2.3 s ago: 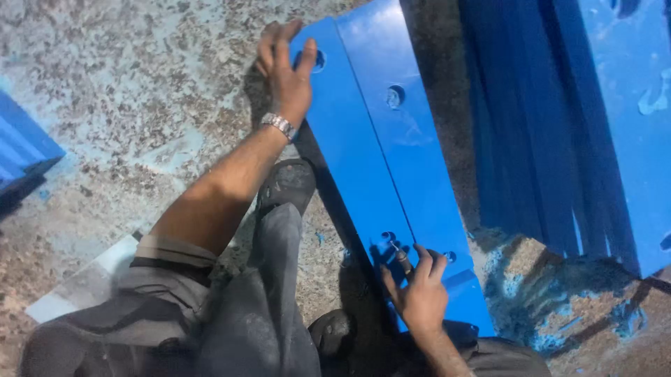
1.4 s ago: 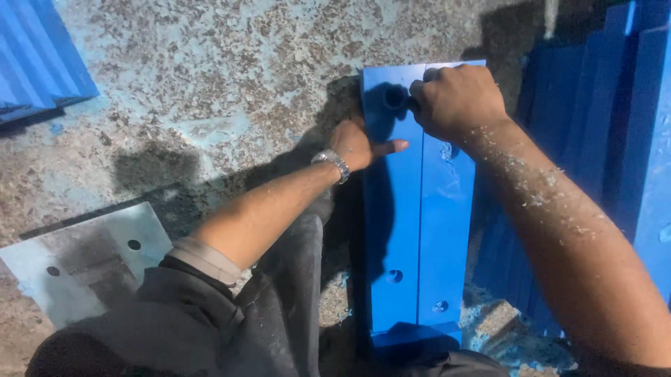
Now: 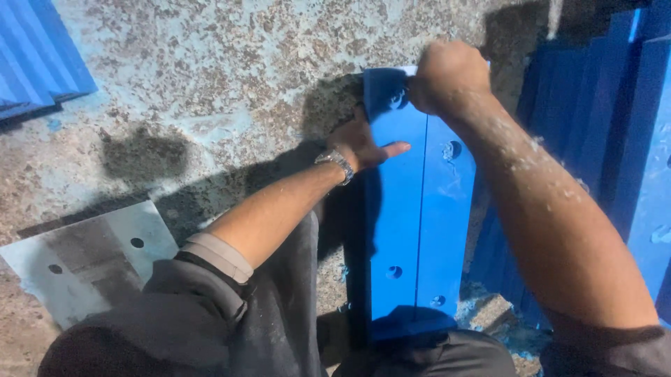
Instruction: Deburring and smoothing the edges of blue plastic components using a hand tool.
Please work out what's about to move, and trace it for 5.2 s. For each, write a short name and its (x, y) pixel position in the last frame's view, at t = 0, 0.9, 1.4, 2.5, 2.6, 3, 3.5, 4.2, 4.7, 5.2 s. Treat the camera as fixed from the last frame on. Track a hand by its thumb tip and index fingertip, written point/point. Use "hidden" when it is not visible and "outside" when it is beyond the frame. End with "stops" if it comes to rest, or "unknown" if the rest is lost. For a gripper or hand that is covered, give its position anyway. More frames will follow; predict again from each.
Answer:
hand deburring tool: (411, 88) (424, 250) (415, 256) (580, 290) (638, 294) outside (659, 261) (550, 275) (458, 257) (448, 243)
scuffed blue plastic plate: (655, 199) (655, 199) (655, 199) (655, 199) (655, 199) (655, 199) outside (580, 140) (475, 148) (467, 139)
left hand: (405, 148)/(362, 110) (369, 230)/(427, 198) (372, 236)/(435, 202) (395, 247)/(445, 221) (405, 245)/(444, 216) (431, 231)/(443, 211) outside/(657, 44) (573, 11)/outside (467, 11)/outside (472, 6)/outside
right hand: (419, 87)/(430, 75) (421, 264)/(419, 241) (414, 272)/(419, 247) (561, 295)/(589, 289) (601, 287)/(640, 289) outside (626, 242)/outside (515, 277)/(606, 255) (434, 254)/(504, 247) (422, 244)/(491, 237)

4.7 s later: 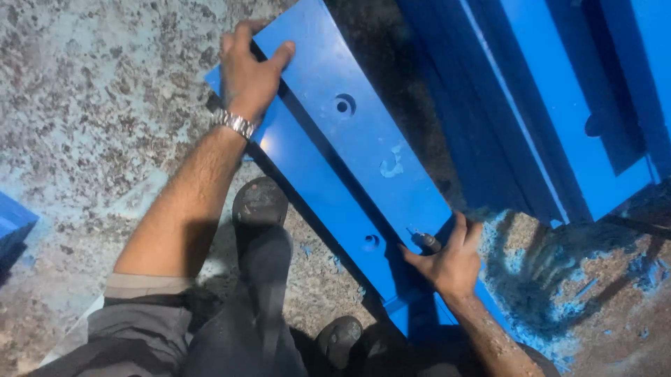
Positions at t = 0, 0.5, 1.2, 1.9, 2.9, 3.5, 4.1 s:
hand deburring tool: (426, 242) (412, 232) (394, 126) (377, 85) (375, 102) (478, 246) (482, 252)
left hand: (289, 46)/(264, 22) (299, 38)/(280, 9) (324, 83)/(311, 20) (310, 121)/(359, 49) (310, 125)/(369, 60) (380, 214)/(447, 176) (392, 217)/(453, 180)
right hand: (404, 248)/(461, 212) (389, 244)/(448, 208) (392, 140)/(393, 124) (381, 92)/(387, 84) (372, 101)/(389, 94) (482, 259)/(480, 239) (484, 264)/(482, 239)

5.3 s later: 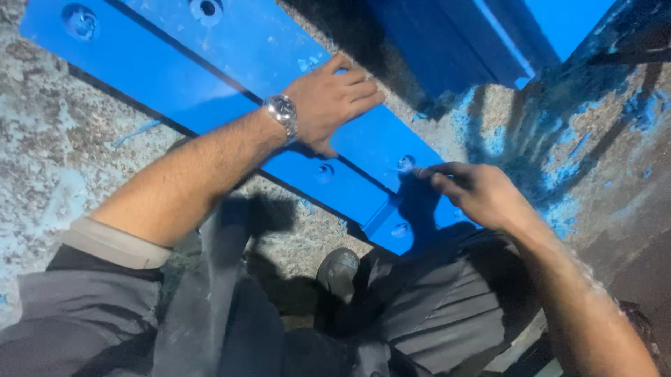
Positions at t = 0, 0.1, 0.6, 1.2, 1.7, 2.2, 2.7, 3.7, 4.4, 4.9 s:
hand deburring tool: (435, 175) (455, 155) outside (436, 167) (364, 238) (307, 166) (281, 183) (245, 155) (171, 67) (179, 70)
blue plastic plate with two holes: hidden hidden outside outside (236, 151) (238, 124) (231, 118) stops
left hand: (328, 154)/(378, 94) (327, 157)/(377, 99) (344, 165)/(386, 102) outside (19, 58)/(19, 49) (129, 41)/(47, 32) (117, 31)/(62, 25) (177, 80)/outside (151, 46)/(49, 9) (133, 18)/(84, 4)
right hand: (437, 187)/(435, 176) (455, 169)/(451, 158) outside (396, 190)/(450, 111) (350, 262)/(382, 193) (316, 180)/(312, 156) (291, 201)/(287, 170) (247, 165)/(253, 146) (182, 83)/(171, 62) (187, 76)/(185, 62)

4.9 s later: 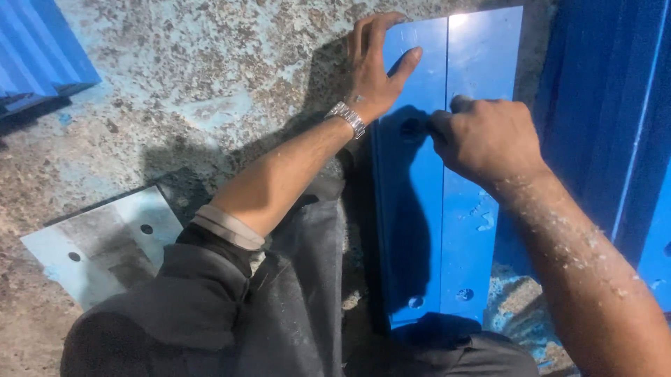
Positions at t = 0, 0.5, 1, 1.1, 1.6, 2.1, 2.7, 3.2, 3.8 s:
hand deburring tool: (431, 126) (442, 147) (436, 140) (434, 139) (427, 131) (421, 122) (470, 286) (457, 289) (439, 299)
left hand: (419, 53)/(399, 16) (420, 60)/(403, 24) (418, 55)/(393, 19) (420, 54)/(394, 13) (417, 50)/(382, 9) (414, 58)/(382, 16) (415, 229)/(452, 200) (394, 251)/(470, 244) (392, 247)/(473, 248)
right hand: (436, 137)/(439, 123) (441, 156)/(451, 151) (407, 133)/(407, 131) (417, 128)/(421, 126) (431, 138)/(440, 137) (431, 118)/(438, 118) (462, 300)/(461, 274) (452, 307)/(456, 274) (436, 308)/(440, 294)

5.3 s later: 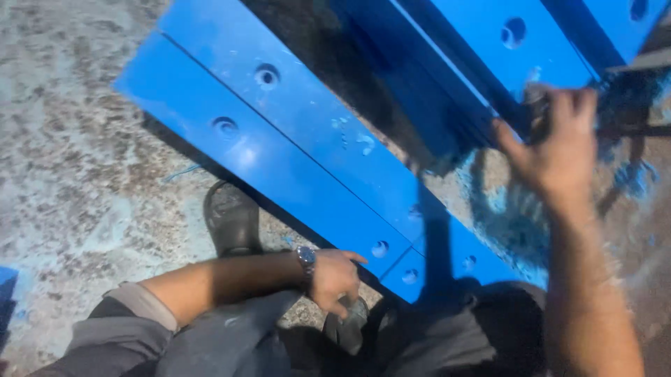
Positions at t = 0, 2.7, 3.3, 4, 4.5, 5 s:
hand deburring tool: (537, 105) hidden hidden hidden (347, 16) (427, 24)
blue plastic plate with two holes: (503, 26) (503, 26) (503, 26) (503, 26) (503, 26) outside
left hand: (338, 320)/(336, 309) outside outside outside outside outside

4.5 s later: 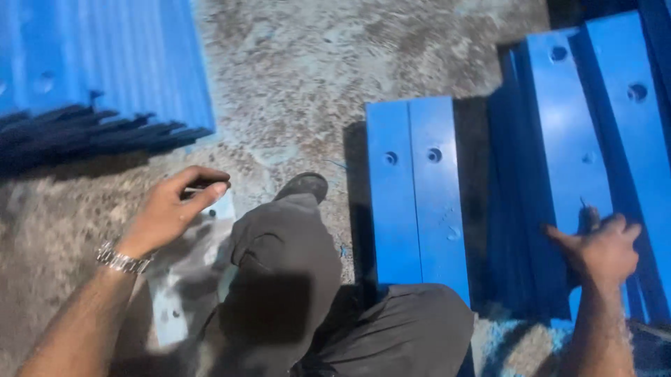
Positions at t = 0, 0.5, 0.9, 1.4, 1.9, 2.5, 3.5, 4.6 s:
hand deburring tool: (589, 219) (649, 271) (544, 305) (509, 271) (547, 145) (515, 102) hidden (548, 327)
blue plastic plate with two holes: (575, 162) (636, 200) (521, 193) (501, 189) (504, 181) stops
left hand: (221, 192)/(230, 184) (382, 151)/(384, 139) (467, 53)/(479, 30) (500, 75)/(510, 59) (460, 205)/(534, 195) (461, 206)/(538, 201) (467, 225)/(516, 219) (469, 207)/(552, 205)
right hand: (551, 230)/(607, 215) (580, 285)/(642, 286) (493, 308)/(583, 296) (464, 271)/(538, 267) (543, 158)/(560, 146) (528, 109)/(530, 92) (503, 114)/(511, 115) (536, 329)/(548, 319)

